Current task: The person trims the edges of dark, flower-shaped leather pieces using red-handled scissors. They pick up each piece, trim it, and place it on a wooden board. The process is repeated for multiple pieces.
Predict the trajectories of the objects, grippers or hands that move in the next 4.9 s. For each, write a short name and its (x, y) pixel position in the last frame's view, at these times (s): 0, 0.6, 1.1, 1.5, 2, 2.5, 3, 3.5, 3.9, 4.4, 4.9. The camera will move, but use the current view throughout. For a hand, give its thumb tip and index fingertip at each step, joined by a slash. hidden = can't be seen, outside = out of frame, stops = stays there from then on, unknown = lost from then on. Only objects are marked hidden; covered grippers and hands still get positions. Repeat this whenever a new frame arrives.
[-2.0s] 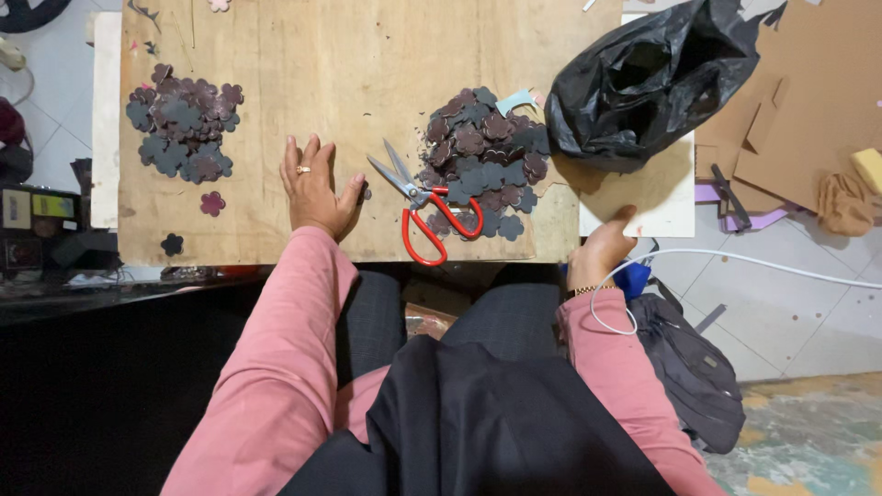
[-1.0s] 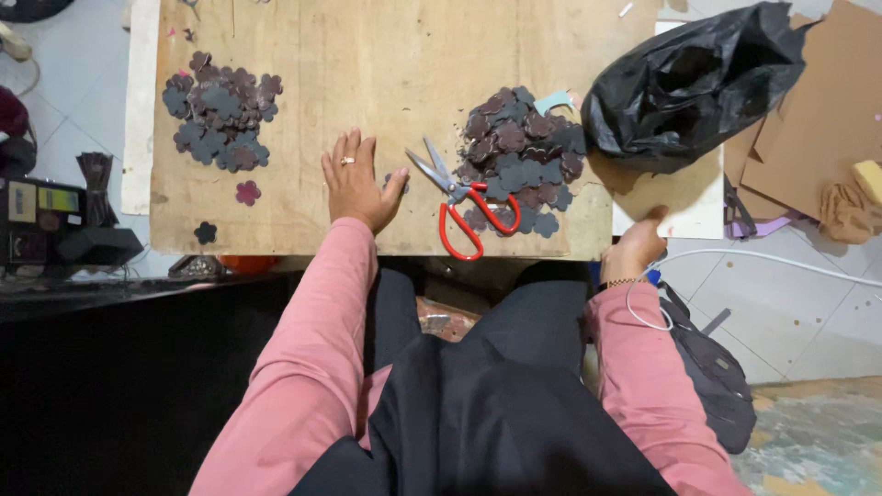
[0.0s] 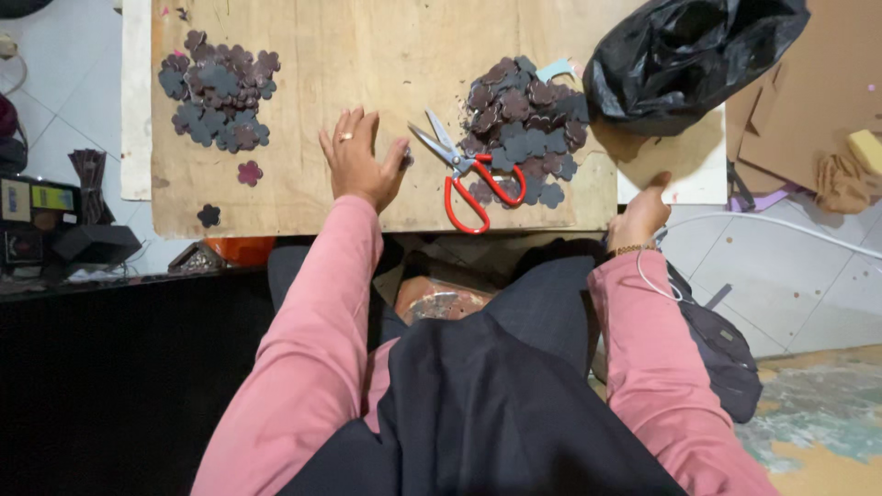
red-handled scissors: (467, 171) (467, 171) (467, 171) (467, 171) (467, 171) (467, 171) (459, 193) (480, 176) (514, 148) (534, 134) (525, 148)
dark brown leather flower: (405, 158) (405, 158) (405, 158) (405, 158) (405, 158) (405, 158) (397, 181) (418, 156) (428, 124) (466, 170) (474, 181)
wooden work board: (386, 90) (389, 84) (390, 87) (388, 90) (386, 104) (383, 135) stops
left hand: (411, 134)/(377, 99) (336, 205)/(351, 206) (297, 193)/(311, 185) (301, 203)/(312, 196) (291, 206)/(301, 198) (377, 256)/(389, 264) (416, 193)/(394, 172) (422, 164)/(417, 146) (421, 131)/(419, 118) (453, 170)/(458, 164) (467, 181)/(475, 175)
right hand: (688, 148)/(662, 159) (667, 159)/(646, 179) (640, 155)/(629, 160) (642, 150)/(641, 145) (635, 175)/(626, 172) (651, 202)/(682, 220) (469, 233)/(488, 189) (491, 205)/(495, 190) (555, 141)/(491, 176) (587, 129)/(516, 170) (580, 141)/(510, 189)

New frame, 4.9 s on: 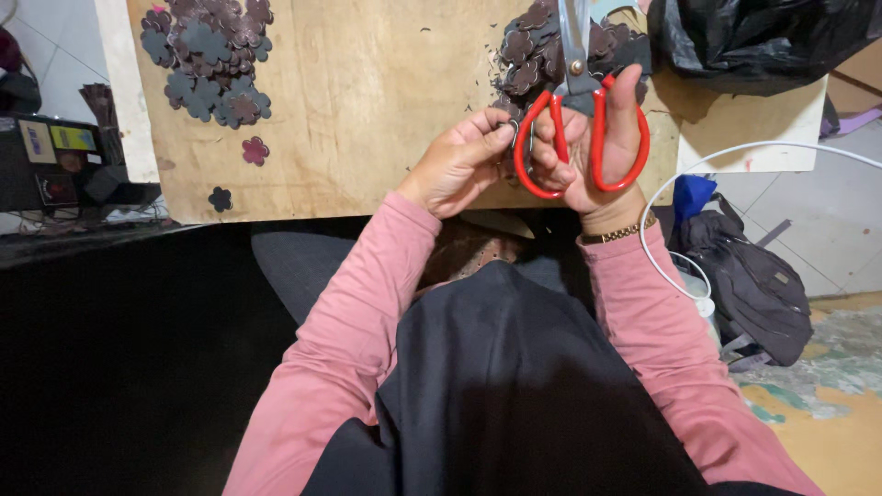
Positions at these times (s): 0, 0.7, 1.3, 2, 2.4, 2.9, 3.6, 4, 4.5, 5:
red-handled scissors: (580, 91) (601, 113) (638, 112) (584, 5) (507, 115) (563, 95) (724, 38) (534, 178) (433, 195) (447, 193)
dark brown leather flower: (513, 134) (507, 143) (533, 182) (429, 9) (365, 47) (403, 74) (428, 98) (424, 138) (384, 137) (404, 142)
left hand: (503, 129)/(513, 120) (505, 147)/(502, 134) (521, 178)/(519, 171) (424, 10)/outside (357, 42)/(340, 22) (370, 59)/(359, 43) (461, 87)/(440, 41) (457, 114)/(440, 70) (426, 109)/(409, 93) (439, 114)/(417, 111)
right hand: (648, 74)/(554, 139) (633, 128)/(568, 168) (654, 137)/(591, 168) (578, 8)/outside (505, 109)/(461, 109) unknown

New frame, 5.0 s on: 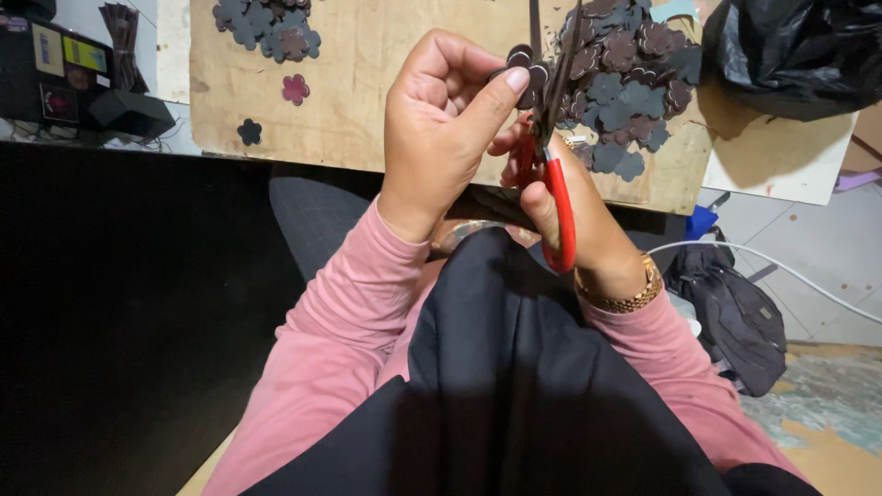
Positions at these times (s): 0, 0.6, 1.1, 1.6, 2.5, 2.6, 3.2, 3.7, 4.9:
dark brown leather flower: (524, 77) (533, 91) (531, 95) (530, 90) (517, 76) (520, 79) (534, 89) (523, 86) (532, 86)
left hand: (513, 80)/(490, 74) (531, 90)/(496, 86) (533, 88)/(498, 90) (526, 88)/(494, 89) (515, 88)/(502, 70) (515, 90)/(499, 79) (534, 98)/(523, 74) (527, 88)/(502, 91) (534, 87)/(512, 88)
right hand: (534, 197)/(503, 131) (549, 198)/(505, 134) (545, 192)/(498, 141) (552, 196)/(496, 146) (542, 193)/(500, 140) (543, 193)/(499, 140) (540, 180)/(505, 135) (532, 191)/(500, 129) (543, 180)/(498, 143)

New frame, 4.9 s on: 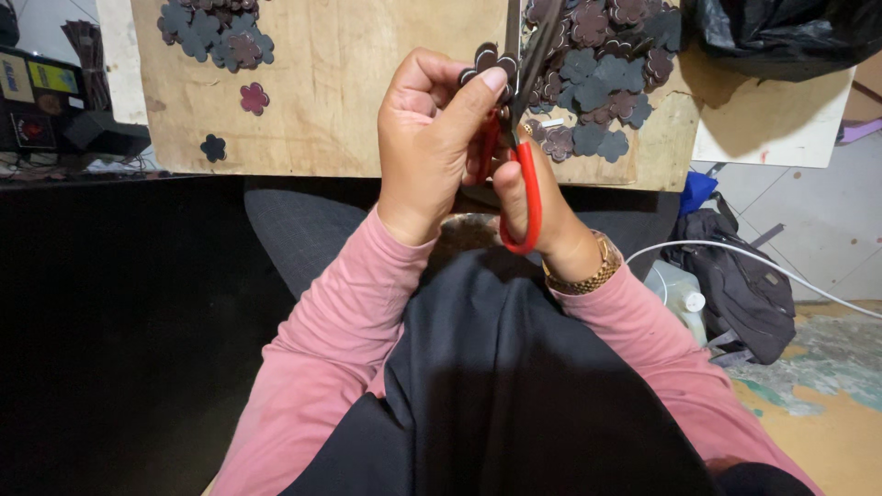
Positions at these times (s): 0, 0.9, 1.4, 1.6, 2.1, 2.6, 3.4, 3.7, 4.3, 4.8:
red-handled scissors: (511, 121) (508, 125) (509, 124) (510, 122) (513, 123) (509, 128) (503, 134) stops
dark brown leather flower: (489, 73) (488, 74) (493, 72) (495, 72) (493, 71) (482, 63) (470, 61) (467, 61) (470, 53) (472, 43)
left hand: (492, 75)/(469, 78) (488, 78)/(460, 83) (493, 76)/(465, 81) (495, 78)/(467, 85) (492, 77)/(469, 83) (479, 68)/(458, 65) (471, 67)/(451, 55) (469, 66)/(449, 58) (466, 68)/(447, 39) (470, 67)/(456, 66)
right hand: (509, 176)/(465, 134) (497, 178)/(469, 126) (496, 174)/(469, 114) (496, 171)/(469, 104) (507, 167)/(476, 148) (508, 174)/(479, 153) (500, 180)/(476, 165) (502, 181)/(473, 162) (501, 183)/(479, 172) (502, 185)/(469, 156)

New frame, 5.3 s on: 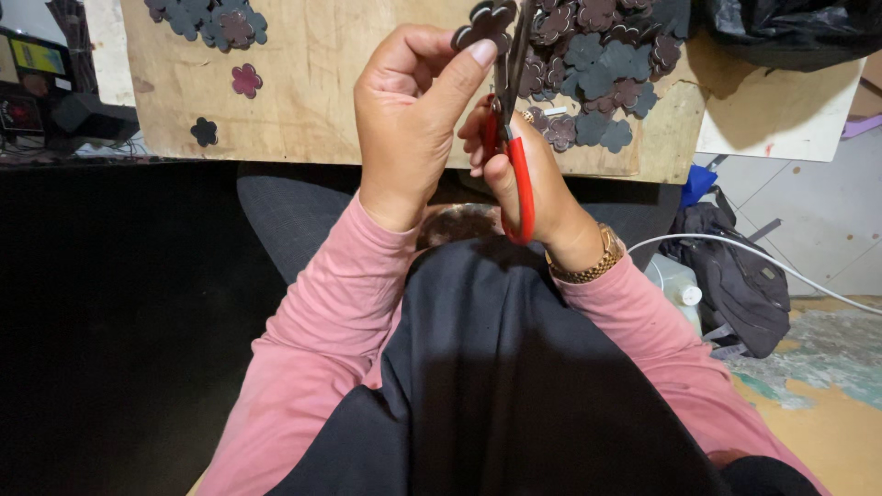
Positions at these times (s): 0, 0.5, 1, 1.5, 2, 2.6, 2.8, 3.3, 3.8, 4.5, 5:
red-handled scissors: (506, 117) (517, 113) (514, 116) (508, 121) (505, 120) (499, 119) (497, 119) (586, 55) (582, 39) (503, 114) (508, 119)
dark brown leather flower: (485, 29) (497, 37) (489, 34) (479, 30) (475, 28) (472, 30) (470, 32) (485, 43) (481, 61) (488, 63) (495, 75)
left hand: (482, 53)/(467, 53) (495, 57)/(483, 61) (485, 58)/(476, 57) (473, 51)/(465, 43) (467, 51)/(449, 25) (461, 51)/(441, 23) (459, 52)/(442, 28) (461, 52)/(459, 49) (474, 46)/(477, 32) (475, 61)/(464, 52) (483, 68)/(473, 58)
right hand: (500, 171)/(466, 131) (512, 159)/(475, 128) (514, 161)/(479, 138) (504, 168)/(479, 152) (505, 164)/(480, 161) (502, 164)/(480, 162) (505, 169)/(475, 156) (531, 79)/(516, 72) (497, 77)/(516, 54) (477, 173)/(459, 125) (487, 180)/(469, 116)

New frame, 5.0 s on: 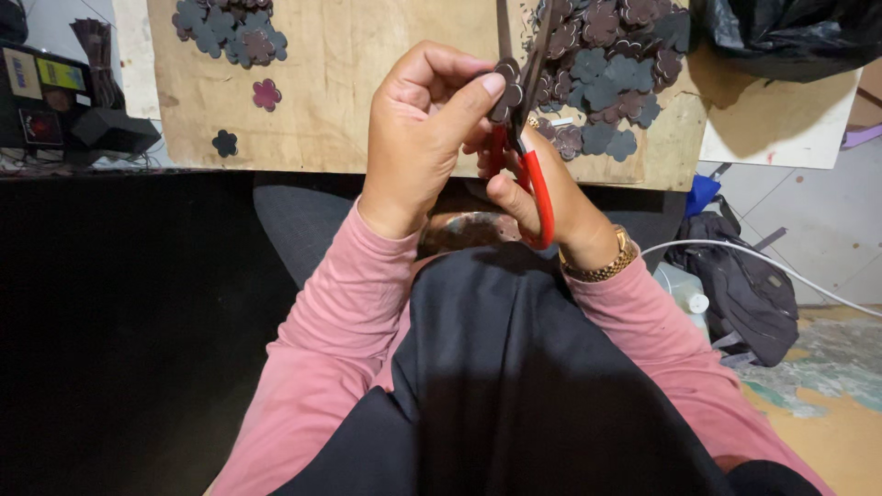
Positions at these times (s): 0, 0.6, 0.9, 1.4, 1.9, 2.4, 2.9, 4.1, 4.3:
dark brown leather flower: (504, 90) (507, 90) (511, 93) (517, 86) (515, 88) (514, 83) (509, 82) (487, 83) (486, 82)
left hand: (493, 84)/(484, 74) (499, 91)/(482, 79) (502, 91)/(482, 83) (507, 87)/(486, 82) (507, 85)/(485, 80) (506, 83)/(484, 80) (500, 78)/(478, 77) (483, 75)/(459, 34) (484, 75)/(456, 28)
right hand: (497, 189)/(479, 128) (503, 193)/(477, 140) (512, 198)/(476, 138) (512, 188)/(473, 130) (510, 181)/(475, 126) (512, 173)/(477, 145) (515, 173)/(482, 156) (510, 176)/(478, 148) (512, 176)/(483, 155)

